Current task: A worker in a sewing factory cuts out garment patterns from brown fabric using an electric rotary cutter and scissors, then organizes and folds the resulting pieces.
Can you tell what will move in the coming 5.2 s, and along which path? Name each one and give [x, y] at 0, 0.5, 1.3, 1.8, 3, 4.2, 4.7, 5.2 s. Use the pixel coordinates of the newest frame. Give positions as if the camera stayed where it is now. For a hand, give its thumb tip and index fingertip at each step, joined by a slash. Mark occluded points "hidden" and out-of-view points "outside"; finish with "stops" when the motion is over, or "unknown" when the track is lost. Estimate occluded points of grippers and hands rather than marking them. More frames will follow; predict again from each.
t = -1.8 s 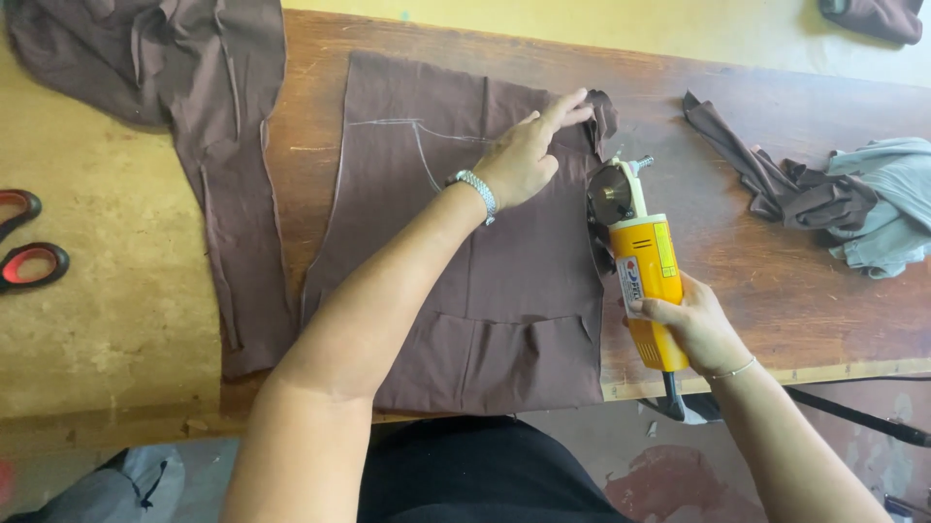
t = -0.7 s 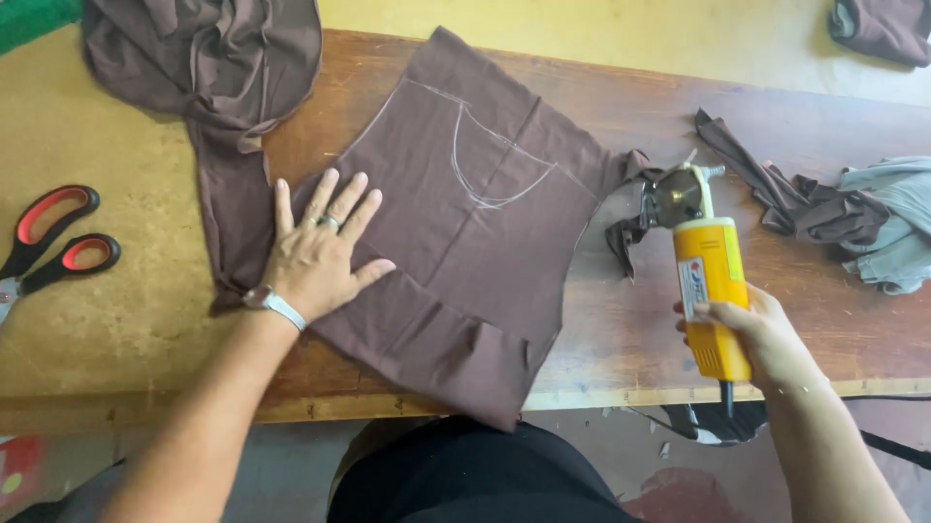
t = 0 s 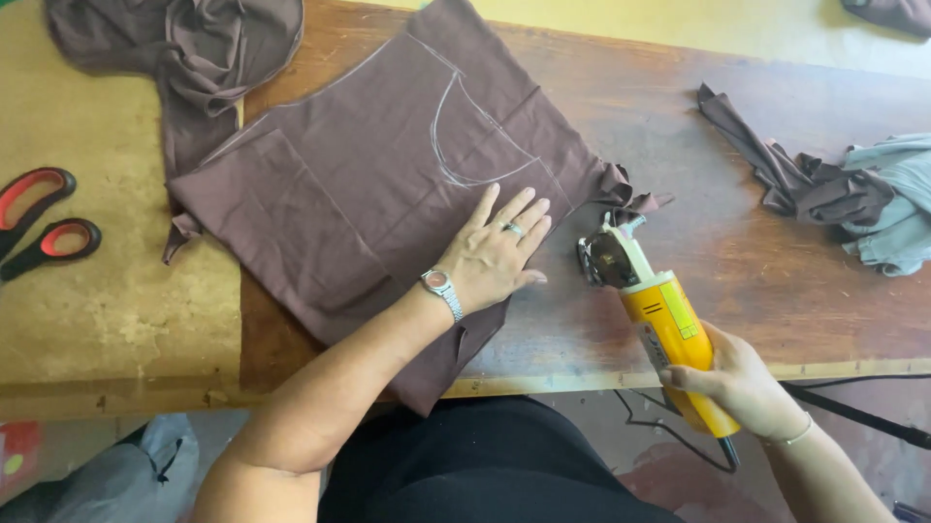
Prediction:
yellow electric rotary cutter: [663, 327] [656, 284] [644, 257] [639, 239] [631, 189] [619, 173] [603, 163] [585, 151]
right hand: [664, 375]/[668, 355] [655, 327]/[661, 306] [646, 303]/[657, 283] [641, 284]/[647, 262] [645, 233]/[645, 205] [633, 215]/[637, 193] [613, 206]/[614, 180] [599, 196]/[602, 170]

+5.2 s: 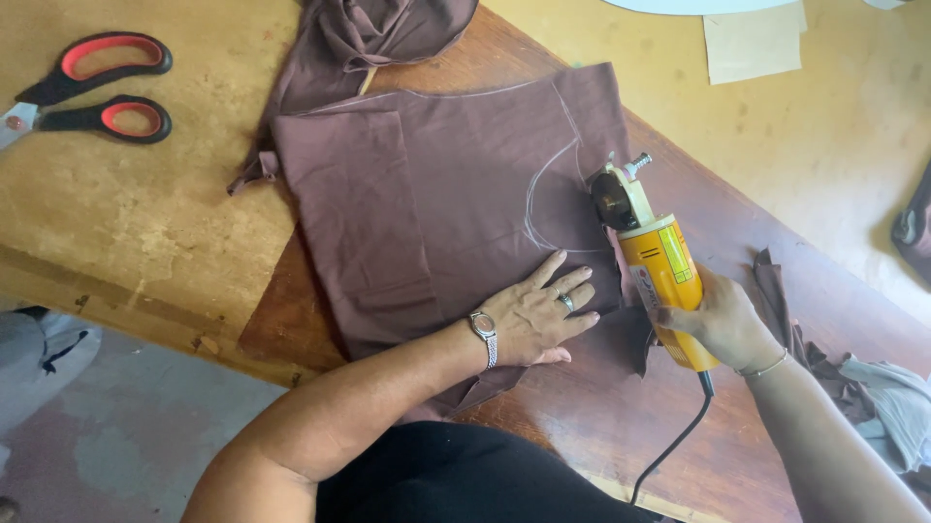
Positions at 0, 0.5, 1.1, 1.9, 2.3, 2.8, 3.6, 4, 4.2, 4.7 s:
yellow electric rotary cutter: [659, 266] [649, 244] [639, 222] [645, 207] [648, 195] [638, 166] [823, 346] [772, 489] [771, 501] [730, 490]
long brown offcut strip: hidden hidden hidden [625, 235] [625, 235] [625, 235] [625, 235] [719, 214] [789, 223] [776, 284]
left hand: [566, 360]/[596, 317] [567, 359]/[597, 315] [568, 357]/[595, 314] [553, 232]/[547, 159] [553, 234]/[548, 159] [555, 235]/[548, 160] [621, 263]/[624, 198] [772, 257]/[767, 206] [831, 321]/[853, 246] [487, 294]/[443, 219]
right hand: [656, 313]/[662, 288] [641, 289]/[645, 266] [609, 262]/[628, 249] [622, 254]/[641, 234] [621, 240]/[644, 221] [638, 218]/[634, 169] [816, 395]/[773, 329] [736, 509]/[714, 457] [726, 522]/[703, 474] [706, 517]/[684, 473]

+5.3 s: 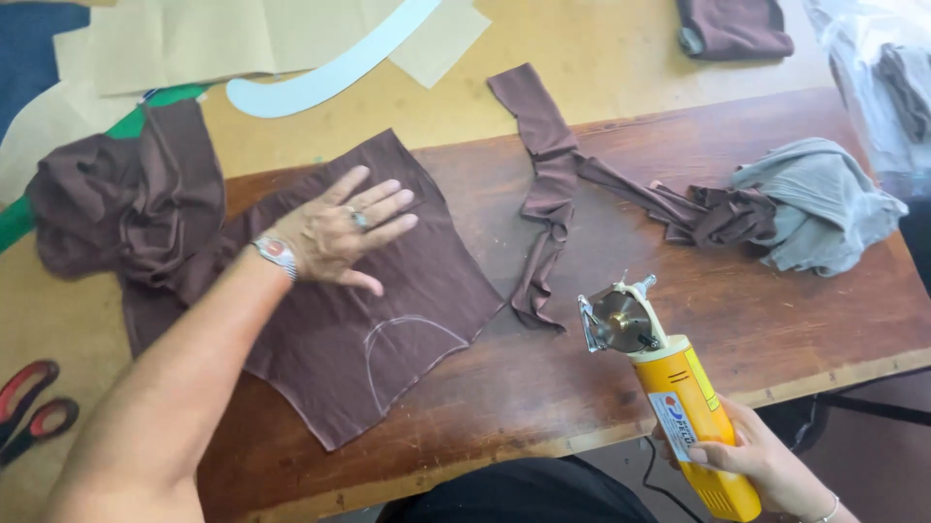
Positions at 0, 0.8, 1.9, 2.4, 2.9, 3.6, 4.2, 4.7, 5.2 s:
yellow electric rotary cutter: [678, 401] [735, 426] [601, 209] [619, 227] stops
brown fabric panel with chalk neckline: [356, 291] [339, 283] [339, 283] [339, 283] [339, 283] [378, 281] [374, 276] [366, 283] [364, 282]
long brown offcut strip: [550, 186] [579, 283] [455, 432] hidden hidden hidden hidden hidden hidden
bunch of brown fabric scraps: [706, 212] [676, 233] [528, 411] [662, 481] [744, 497] hidden hidden hidden hidden
left hand: [382, 297]/[412, 218] [561, 236]/[541, 261] [465, 429]/[465, 404] [607, 471]/[616, 442] [301, 382]/[288, 369] [373, 275]/[327, 229] [345, 406]/[317, 342] [332, 412]/[332, 406] [324, 403]/[326, 412]
right hand: [689, 450]/[657, 415] [739, 475]/[708, 432] [611, 256]/[632, 197] outside/[549, 452] unknown

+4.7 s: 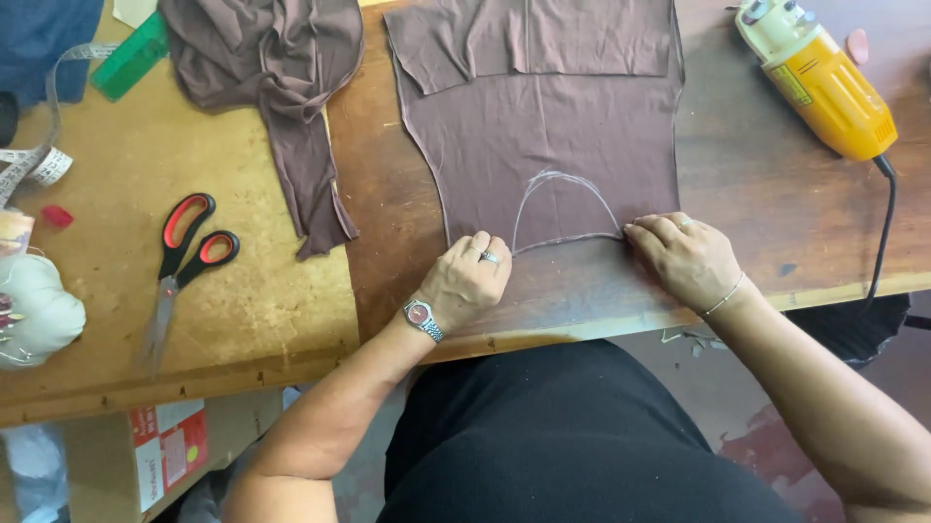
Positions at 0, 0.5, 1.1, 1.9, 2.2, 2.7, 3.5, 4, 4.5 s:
brown fabric panel with chalk neckline: [541, 123] [547, 118] [550, 108] outside [541, 20] [537, 21] [533, 20] [538, 8] [539, 6]
left hand: [504, 255]/[499, 252] [502, 244]/[500, 254] [495, 93]/[501, 72] outside [502, 174]/[499, 174] [499, 158]/[493, 176] [490, 158]/[485, 161] [480, 76]/[482, 72] [487, 79]/[489, 50]
right hand: [640, 241]/[633, 229] [641, 236]/[635, 229] [593, 117]/[586, 83] [592, 54]/[611, 45] [631, 156]/[622, 145] [627, 143]/[628, 136] [629, 124]/[635, 115] [614, 140]/[628, 111] [602, 139]/[624, 100]

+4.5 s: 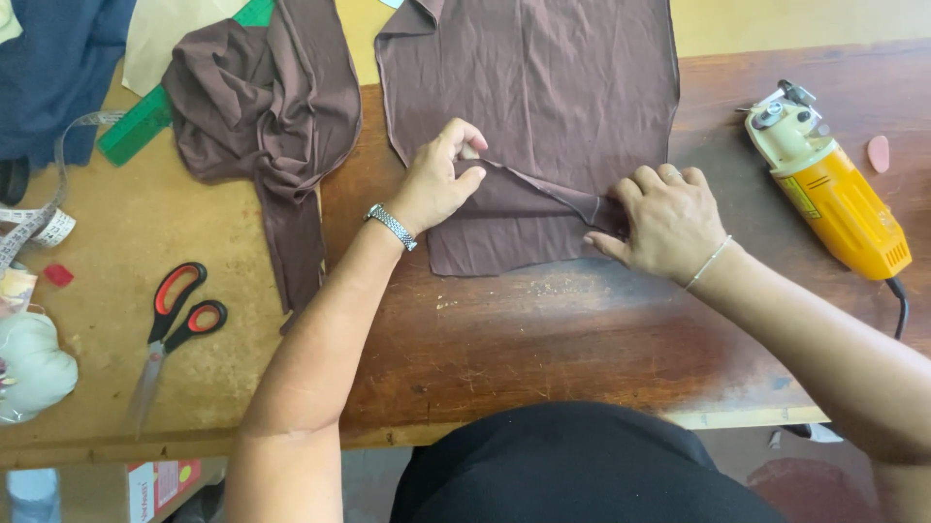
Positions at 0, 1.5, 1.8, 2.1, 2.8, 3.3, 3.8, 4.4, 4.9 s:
brown fabric panel with chalk neckline: [535, 109] hidden [732, 507] outside outside outside outside outside outside

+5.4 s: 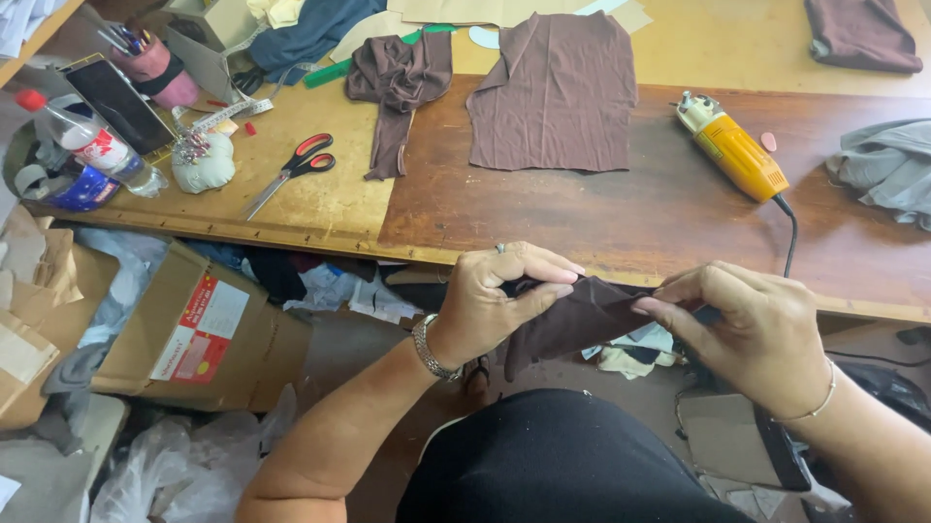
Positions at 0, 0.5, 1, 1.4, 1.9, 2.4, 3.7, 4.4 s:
brown fabric panel with chalk neckline: [579, 320] [587, 317] [578, 307] [609, 306] [621, 302] [617, 302] [627, 305] [611, 307]
left hand: [570, 290]/[571, 282] [571, 273]/[569, 273] [587, 262]/[585, 252] [586, 272]/[591, 245] [616, 285]/[581, 244] [603, 286]/[569, 258] [589, 272]/[599, 270] [574, 283]/[572, 274]
right hand: [640, 306]/[673, 302] [649, 290]/[681, 279] [595, 284]/[608, 247] [632, 255]/[631, 251] [642, 260]/[648, 257] [649, 267]/[653, 265] [672, 267]/[676, 267] [655, 272]/[660, 267]

